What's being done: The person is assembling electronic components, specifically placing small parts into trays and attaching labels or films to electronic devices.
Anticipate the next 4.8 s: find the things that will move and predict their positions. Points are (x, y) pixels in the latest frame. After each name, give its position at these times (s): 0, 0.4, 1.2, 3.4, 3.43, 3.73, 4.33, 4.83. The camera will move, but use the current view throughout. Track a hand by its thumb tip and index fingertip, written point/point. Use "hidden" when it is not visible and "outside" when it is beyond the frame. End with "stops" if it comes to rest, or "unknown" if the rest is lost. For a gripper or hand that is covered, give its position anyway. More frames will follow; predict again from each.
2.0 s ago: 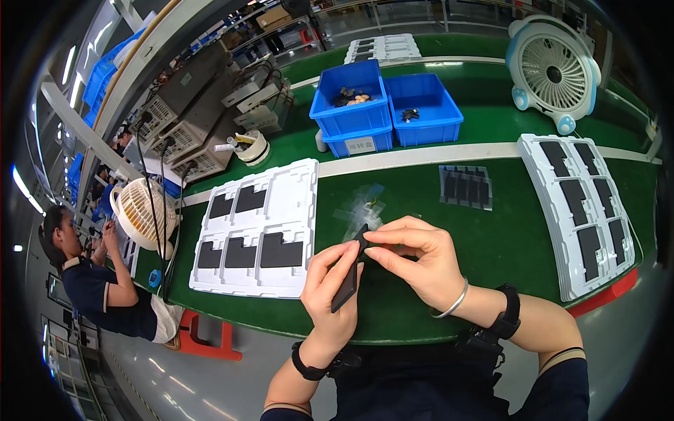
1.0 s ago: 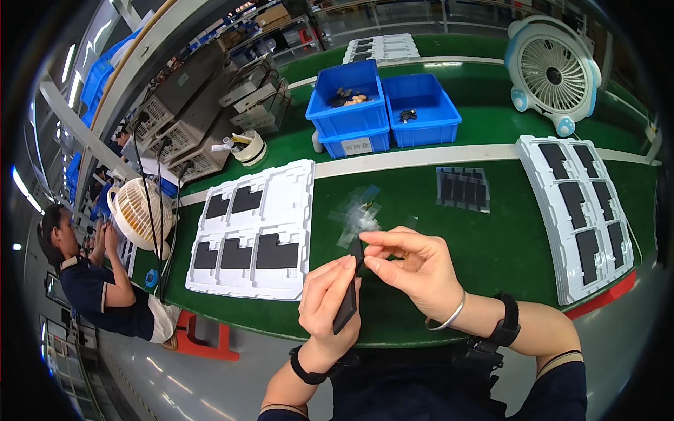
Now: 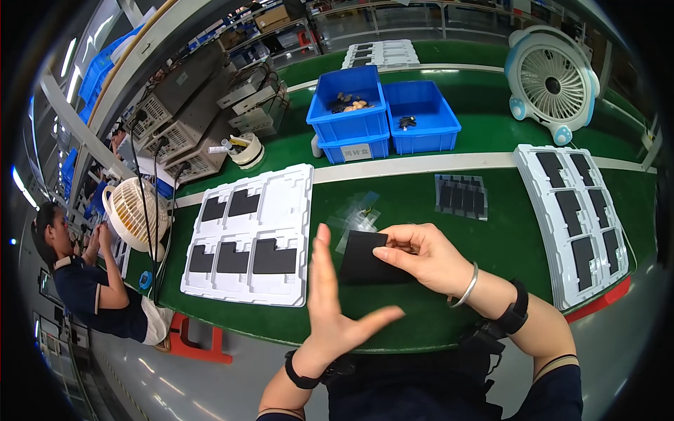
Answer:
black L-shaped battery: (369, 261) (362, 287) (372, 281) (277, 198) stops
left hand: (395, 305)/(322, 236) (345, 268)/(349, 260) (359, 276)/(351, 248) (410, 268)/(414, 233) (411, 277)/(413, 240) (391, 253)/(383, 218) (426, 276)/(431, 255) (435, 192)/(447, 194)
right hand: (377, 257)/(374, 254) (370, 278)/(364, 266) (372, 264)/(369, 253) (462, 207)/(453, 198) (463, 205)/(453, 198) (468, 196)/(459, 193) (480, 197)/(471, 187) (481, 196)/(474, 197)

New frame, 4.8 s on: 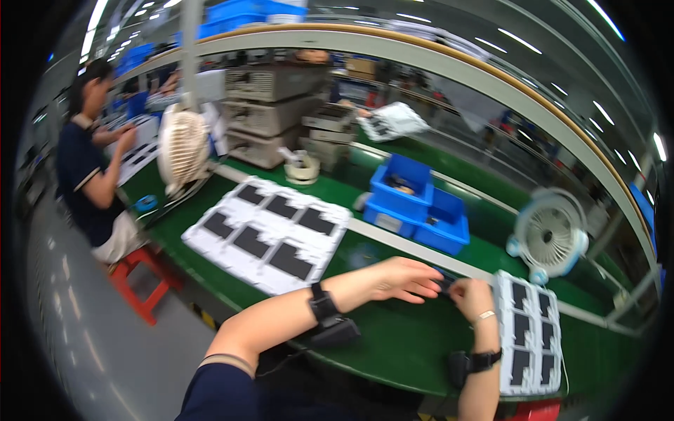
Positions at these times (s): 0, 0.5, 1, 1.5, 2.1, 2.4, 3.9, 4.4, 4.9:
clear sheet of black adhesive strips: hidden (422, 284) (436, 290) (431, 290) (432, 283) (430, 280) (417, 329) stops
clear sheet of black adhesive strips: (448, 283) (432, 283) (442, 295) (438, 294) (442, 287) (458, 287) stops
left hand: (431, 272)/(436, 278) (420, 283)/(414, 291) (417, 284)/(418, 282) (415, 287)/(415, 280) (414, 283)/(416, 271) (412, 277)/(411, 275) (374, 248)/(372, 244) (328, 204)/(331, 199) (264, 219)/(277, 197)
right hand: (455, 293)/(449, 292) (439, 301)/(433, 295) (438, 284)/(440, 276) (430, 291)/(432, 277) (445, 274)/(440, 269) (464, 277)/(462, 271) (409, 324)/(403, 311) (409, 301)/(415, 289) (409, 295)/(411, 290)

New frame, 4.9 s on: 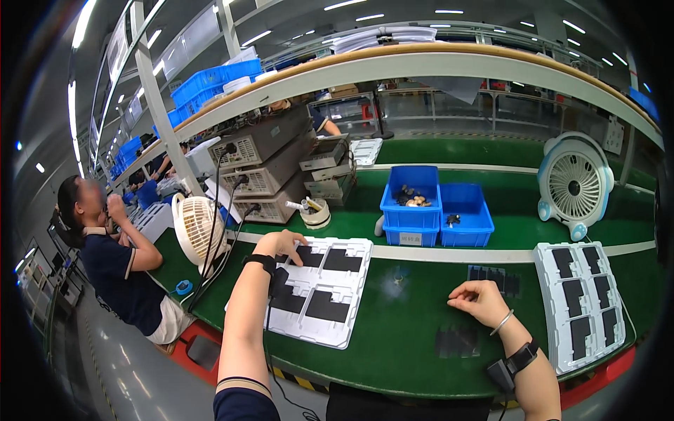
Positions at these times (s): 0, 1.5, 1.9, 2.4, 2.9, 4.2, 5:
black L-shaped battery: (307, 258) (375, 351) (378, 351) (380, 354) (382, 350) (391, 349) (386, 344)
left hand: (299, 269)/(305, 244) (377, 344)/(375, 341) (373, 338)/(374, 338) (373, 337)/(373, 339) (355, 337)/(362, 331) (377, 346)/(376, 318) (379, 339)/(380, 328)
right hand: (452, 303)/(454, 297) (384, 348)/(385, 341) (383, 345)/(386, 338) (383, 346)/(387, 343) (386, 343)/(386, 337) (395, 320)/(389, 325) (388, 335)/(388, 334)

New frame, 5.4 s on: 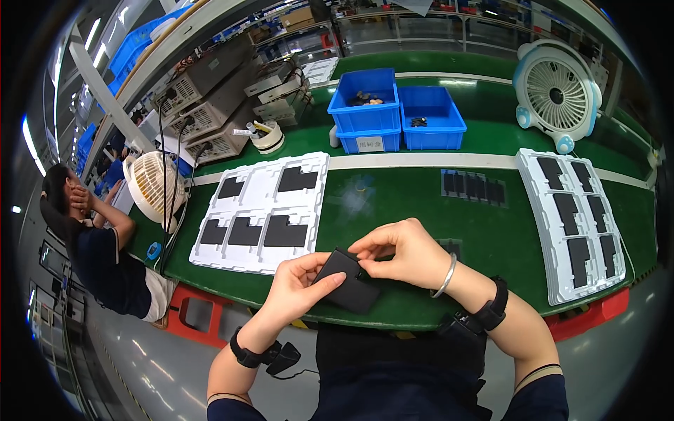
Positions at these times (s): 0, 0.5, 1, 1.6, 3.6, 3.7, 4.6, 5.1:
left hand: (343, 278)/(345, 260) (346, 278)/(347, 261) (341, 278)/(345, 262) (345, 288)/(349, 274) (341, 287)/(344, 272) (342, 288)/(345, 272) (339, 281)/(348, 265) (345, 275)/(348, 265)
right hand: (367, 262)/(354, 250) (367, 264)/(358, 254) (368, 264)/(352, 256) (362, 271)/(351, 262) (368, 277)/(352, 260) (368, 276)/(352, 260) (360, 265)/(359, 263) (360, 269)/(365, 267)

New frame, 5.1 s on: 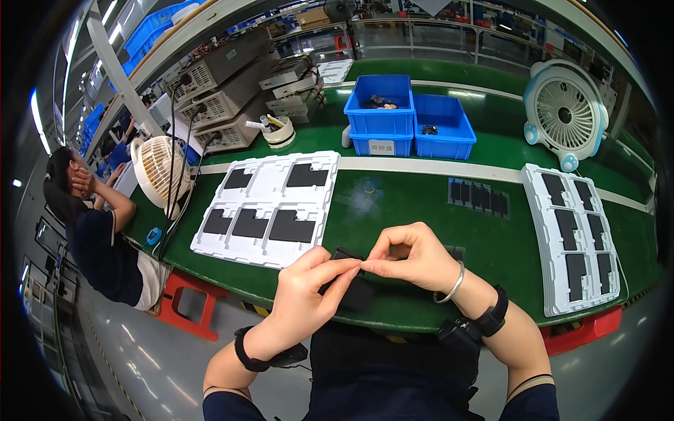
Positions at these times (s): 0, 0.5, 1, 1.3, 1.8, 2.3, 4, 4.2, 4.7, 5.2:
black L-shaped battery: (353, 284) (355, 287) (337, 225) (348, 221) (350, 285) (356, 288) (355, 296) (360, 297) (373, 293) (375, 290)
left hand: (352, 273)/(355, 262) (349, 277)/(351, 269) (344, 199)/(338, 204) (339, 217)/(343, 181) (342, 278)/(346, 261) (353, 280)/(354, 270) (340, 290)/(341, 280) (344, 292)/(345, 280) (359, 285)/(360, 276) (351, 279)/(355, 271)
right hand: (367, 267)/(372, 266) (366, 273)/(371, 273) (383, 239)/(378, 245) (381, 232)/(373, 233) (372, 266)/(360, 252) (375, 273)/(370, 264) (383, 252)/(393, 252) (386, 238)/(385, 234) (371, 272)/(373, 277) (369, 280)/(368, 274)

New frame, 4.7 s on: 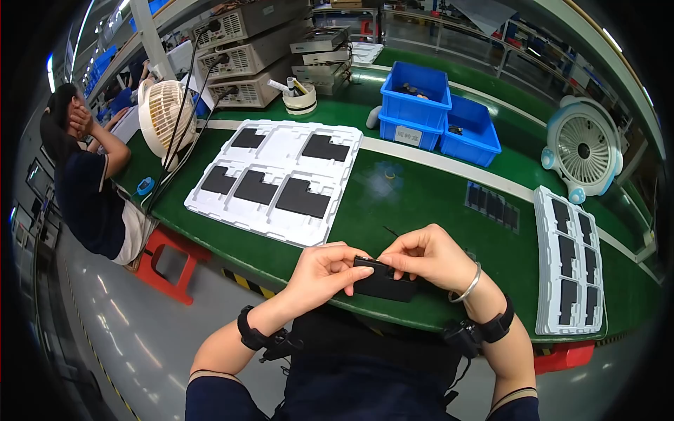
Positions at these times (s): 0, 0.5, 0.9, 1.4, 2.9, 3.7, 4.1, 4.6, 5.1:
black L-shaped battery: (381, 282) (384, 280) (381, 274) (378, 275) (367, 283) (365, 279) (366, 280) (361, 275) (359, 278)
thin black adhesive strip: (391, 232) (391, 232) (391, 232) (391, 232) (391, 235) (354, 254) (353, 255) (353, 255) (360, 259)
left hand: (368, 272)/(369, 262) (362, 264)/(366, 257) (364, 264)/(368, 252) (368, 269)/(369, 245) (354, 279)/(352, 241) (353, 277)/(351, 246) (354, 277)/(351, 246) (349, 274)/(348, 251) (347, 264)/(347, 264)
right hand: (385, 260)/(384, 265) (380, 268)/(380, 262) (381, 262)/(382, 254) (381, 249)/(380, 249) (400, 239)/(404, 234) (368, 258)/(366, 250) (367, 258)/(365, 252) (363, 265)/(368, 261) (362, 270)/(368, 265)

